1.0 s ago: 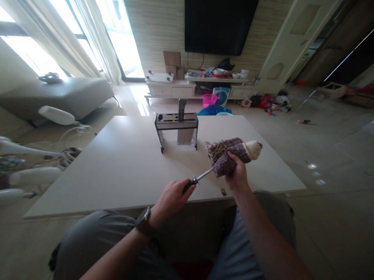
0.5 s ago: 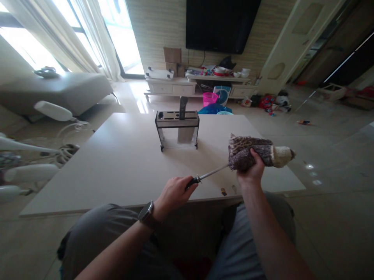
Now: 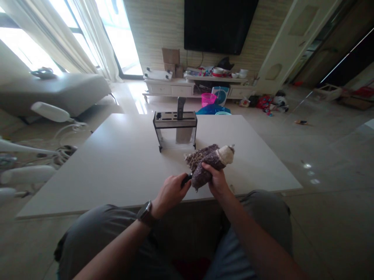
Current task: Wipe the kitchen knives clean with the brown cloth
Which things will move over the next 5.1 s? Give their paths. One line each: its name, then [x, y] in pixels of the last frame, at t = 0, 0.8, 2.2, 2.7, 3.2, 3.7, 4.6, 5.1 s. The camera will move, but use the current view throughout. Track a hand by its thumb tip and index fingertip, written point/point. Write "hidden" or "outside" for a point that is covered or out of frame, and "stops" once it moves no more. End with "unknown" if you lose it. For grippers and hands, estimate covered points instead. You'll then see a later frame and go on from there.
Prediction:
brown and cream knitted cloth: [209, 163] [220, 157] [206, 162] [220, 156] [207, 163] [221, 159] [246, 151] [217, 156]
sharpening steel with black handle: [191, 176] [198, 172] [192, 179] [200, 170] [190, 177] [209, 173] [207, 174] [175, 151]
left hand: [191, 182]/[188, 186] [189, 181]/[188, 186] [196, 184]/[193, 188] [191, 180]/[190, 183] [191, 181]/[191, 182] [197, 190]/[199, 191] [195, 190]/[189, 195] [186, 168]/[185, 175]
right hand: [203, 164]/[206, 159] [210, 158]/[216, 152] [198, 172]/[204, 163] [211, 159]/[216, 153] [200, 166]/[205, 160] unknown

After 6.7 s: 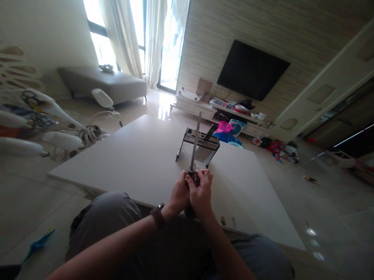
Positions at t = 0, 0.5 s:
brown and cream knitted cloth: [191, 210] [192, 180]
sharpening steel with black handle: [194, 156] [211, 152]
left hand: [199, 184]/[194, 179] [188, 170]/[191, 169]
right hand: [189, 174]/[190, 172] [213, 176]/[212, 175]

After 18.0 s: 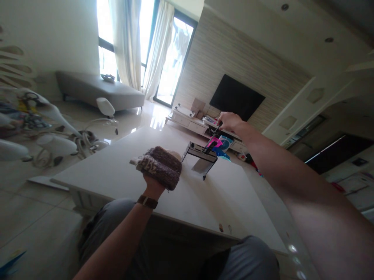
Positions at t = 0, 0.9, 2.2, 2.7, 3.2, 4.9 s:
brown and cream knitted cloth: [160, 167] [166, 167] [191, 187] [194, 192] [197, 198] [234, 197]
sharpening steel with black handle: [214, 134] [207, 144] stops
left hand: [145, 159]/[158, 151] [149, 158]/[163, 153] [183, 174]/[192, 174] unknown
right hand: [219, 130]/[218, 126] [205, 142]/[205, 139] [240, 171]/[241, 162] [214, 178]/[208, 175] [207, 196]/[207, 183] unknown

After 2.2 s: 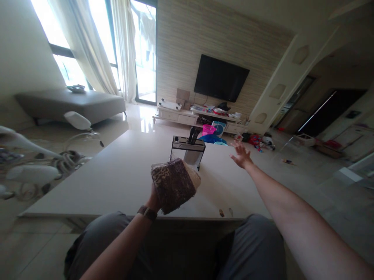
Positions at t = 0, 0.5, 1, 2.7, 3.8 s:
brown and cream knitted cloth: [175, 184] [180, 189] [186, 193] [224, 183] [224, 183]
right hand: [230, 154]/[230, 144] [203, 168]/[198, 165] [197, 188]/[197, 175] unknown

